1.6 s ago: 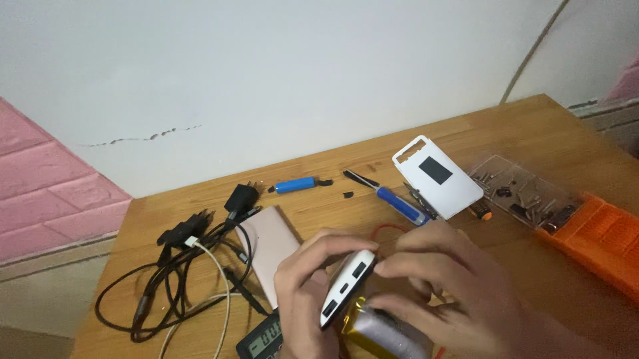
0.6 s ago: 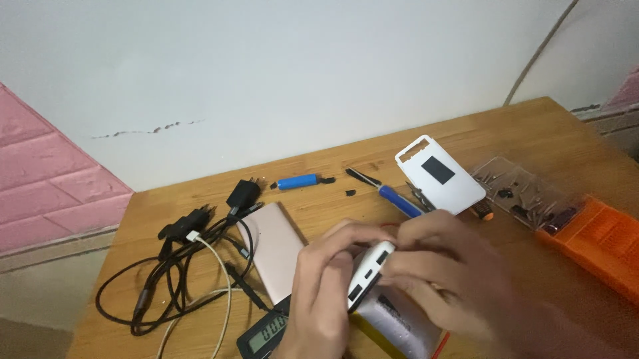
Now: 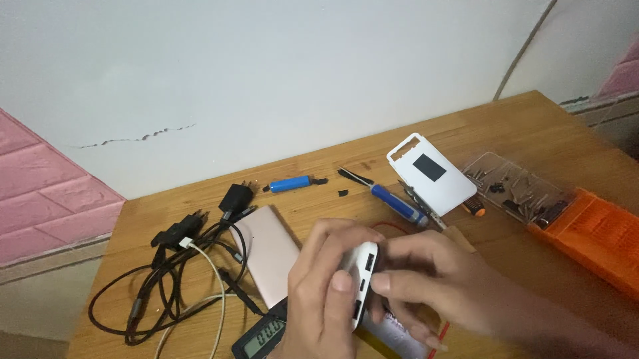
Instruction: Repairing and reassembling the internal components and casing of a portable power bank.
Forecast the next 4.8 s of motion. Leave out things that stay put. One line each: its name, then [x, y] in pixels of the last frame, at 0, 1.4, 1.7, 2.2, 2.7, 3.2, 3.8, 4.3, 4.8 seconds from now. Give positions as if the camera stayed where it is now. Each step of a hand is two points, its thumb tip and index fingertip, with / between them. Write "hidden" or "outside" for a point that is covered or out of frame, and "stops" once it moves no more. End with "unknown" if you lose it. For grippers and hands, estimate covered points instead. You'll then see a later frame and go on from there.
white power bank casing with USB ports and circuit board: [361, 282] [361, 276] [364, 273] [370, 270] [375, 267] [378, 270] [373, 268] [368, 264] [376, 266]
silver pouch battery with yellow tape: [393, 334] [402, 340] [405, 337] [411, 332] [414, 330] [418, 335] [420, 328] [416, 329] [424, 332]
left hand: [340, 264]/[381, 238] [341, 262]/[381, 232] [341, 257]/[382, 228] [352, 257]/[387, 226] [358, 276]/[396, 224] [353, 271]/[402, 237] [352, 272]/[393, 228] [345, 267]/[383, 218] [361, 266]/[389, 223]
right hand: [376, 284]/[373, 303] [379, 302]/[356, 276] [379, 289]/[362, 289] [385, 286]/[369, 291] [388, 284]/[379, 294] [391, 283]/[365, 289] [388, 280]/[378, 290] [383, 286]/[376, 293] [392, 293]/[372, 294]

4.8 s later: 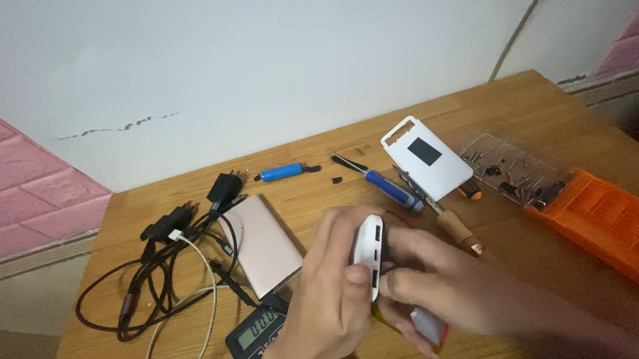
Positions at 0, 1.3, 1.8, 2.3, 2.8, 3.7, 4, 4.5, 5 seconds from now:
white power bank casing with USB ports and circuit board: [369, 255] [375, 263] [370, 242] [363, 230] [362, 230] [380, 244] [378, 238] [354, 238] [366, 233]
silver pouch battery with yellow tape: [419, 322] [423, 323] [419, 306] [415, 295] [414, 289] [426, 311] [426, 309] [409, 284] [413, 288]
left hand: [351, 258]/[383, 211] [349, 250]/[385, 225] [373, 254]/[379, 192] [361, 237]/[368, 188] [361, 238]/[362, 191] [380, 255]/[379, 200] [375, 254]/[378, 199] [351, 241]/[370, 197] [356, 238]/[379, 197]
right hand: [387, 282]/[366, 283] [395, 295]/[386, 294] [390, 224]/[404, 273] [384, 245]/[361, 202] [382, 241]/[360, 199] [403, 267]/[378, 216] [401, 263]/[401, 233] [372, 266]/[361, 214] [371, 262]/[378, 220]

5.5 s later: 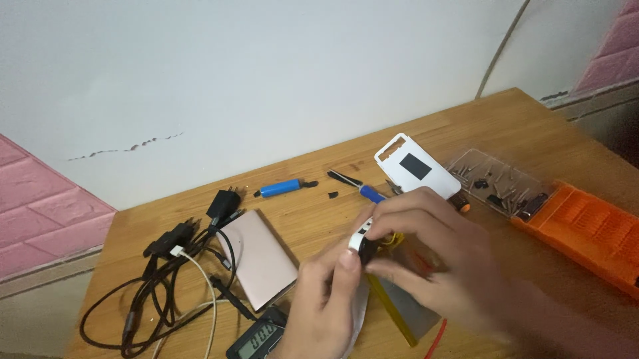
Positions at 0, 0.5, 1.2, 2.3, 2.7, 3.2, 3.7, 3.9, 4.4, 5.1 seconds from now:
white power bank casing with USB ports and circuit board: [362, 246] [366, 249] [369, 247] [350, 251] [355, 250] [359, 251] [355, 249] [347, 247] [346, 258] [349, 260]
silver pouch battery with yellow tape: [403, 299] [407, 303] [411, 304] [398, 309] [396, 307] [394, 307] [398, 307] [389, 304] [390, 314] [393, 315]
left hand: [350, 251]/[385, 242] [355, 253]/[389, 277] [355, 260]/[368, 257] [328, 259]/[366, 215] [335, 254]/[368, 211] [333, 251]/[380, 211] [330, 255]/[371, 213] [321, 257]/[363, 212] [317, 272]/[379, 240] [314, 271]/[379, 240]
right hand: [366, 272]/[370, 234] [372, 272]/[375, 237] [373, 272]/[377, 239] [361, 280]/[367, 245] [366, 276]/[372, 238] [373, 268]/[378, 238] [362, 275]/[372, 234] [362, 265]/[373, 221] [365, 269]/[377, 229] [369, 270]/[378, 240]

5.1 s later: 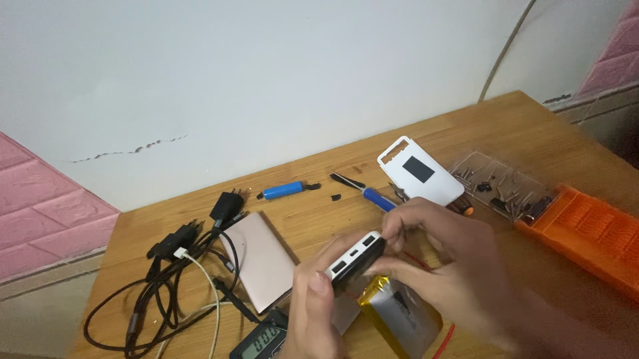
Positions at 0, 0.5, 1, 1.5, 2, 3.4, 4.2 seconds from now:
white power bank casing with USB ports and circuit board: [355, 261] [341, 276] [352, 281] [347, 278] [351, 286] [345, 286] [348, 279]
silver pouch battery with yellow tape: [400, 317] [383, 318] [389, 318] [388, 319] [389, 323] stops
left hand: [323, 272]/[386, 242] [319, 299]/[363, 244] [323, 302]/[370, 249] [316, 300]/[371, 248] [328, 297]/[366, 249] [308, 284]/[373, 256] [341, 293]/[357, 251]
right hand: [375, 272]/[385, 241] [377, 287]/[372, 246] [381, 254]/[374, 255] [385, 268]/[382, 259] [384, 276]/[376, 257] [384, 272]/[383, 267] [378, 259]/[363, 276]

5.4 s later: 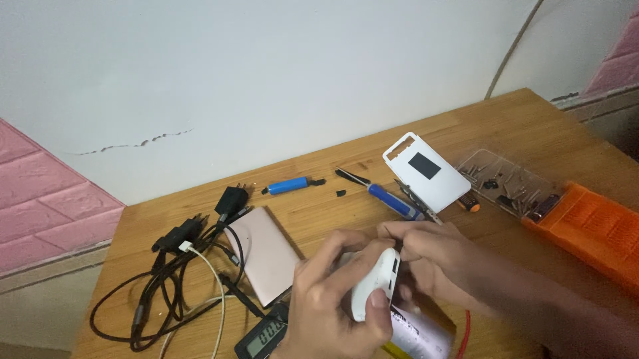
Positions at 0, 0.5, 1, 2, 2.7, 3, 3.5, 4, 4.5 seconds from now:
white power bank casing with USB ports and circuit board: [377, 281] [376, 276] [342, 271] [338, 274] [353, 270] [354, 269] [359, 268] [350, 265] [358, 265]
silver pouch battery with yellow tape: [417, 331] [419, 327] [391, 314] [385, 321] [384, 323] [386, 323] [389, 320] [386, 322] [388, 327]
left hand: [387, 290]/[392, 247] [381, 288]/[392, 247] [310, 265]/[365, 234] [308, 265]/[370, 238] [329, 267]/[376, 243] [322, 268]/[375, 247] [334, 267]/[357, 296] [330, 267]/[371, 259] [338, 264]/[379, 247]
right hand: [400, 253]/[368, 254] [396, 241]/[375, 250] [374, 263]/[373, 269] [391, 269]/[376, 253] [402, 267]/[383, 253] [388, 281]/[383, 250] [378, 274]/[388, 249] [370, 280]/[376, 243] [373, 287]/[379, 265]

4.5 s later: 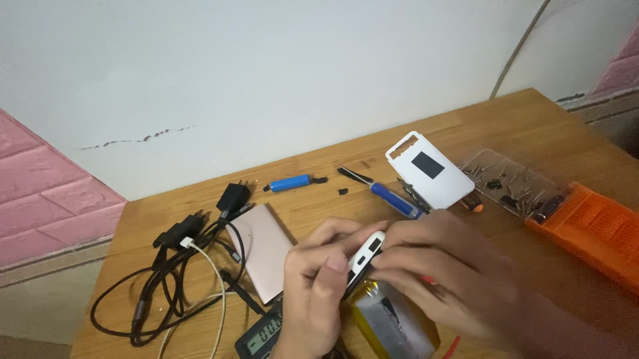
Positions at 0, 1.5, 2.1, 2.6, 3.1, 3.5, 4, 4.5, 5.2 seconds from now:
silver pouch battery with yellow tape: [393, 322] [399, 326] [400, 324] [395, 320] [413, 328] [410, 326] [412, 333] [415, 331] [420, 318]
left hand: [345, 259]/[385, 244] [359, 262]/[394, 237] [353, 257]/[384, 260] [353, 268]/[362, 222] [367, 270]/[378, 225] [363, 266]/[377, 224] [371, 274]/[376, 225] [376, 272]/[377, 223] [390, 278]/[380, 205]
right hand: [379, 283]/[385, 261] [378, 280]/[385, 262] [379, 279]/[394, 263] [378, 270]/[388, 300] [393, 257]/[380, 279] [390, 267]/[381, 284] [388, 265]/[392, 305] [393, 259]/[377, 278] [392, 246]/[398, 284]

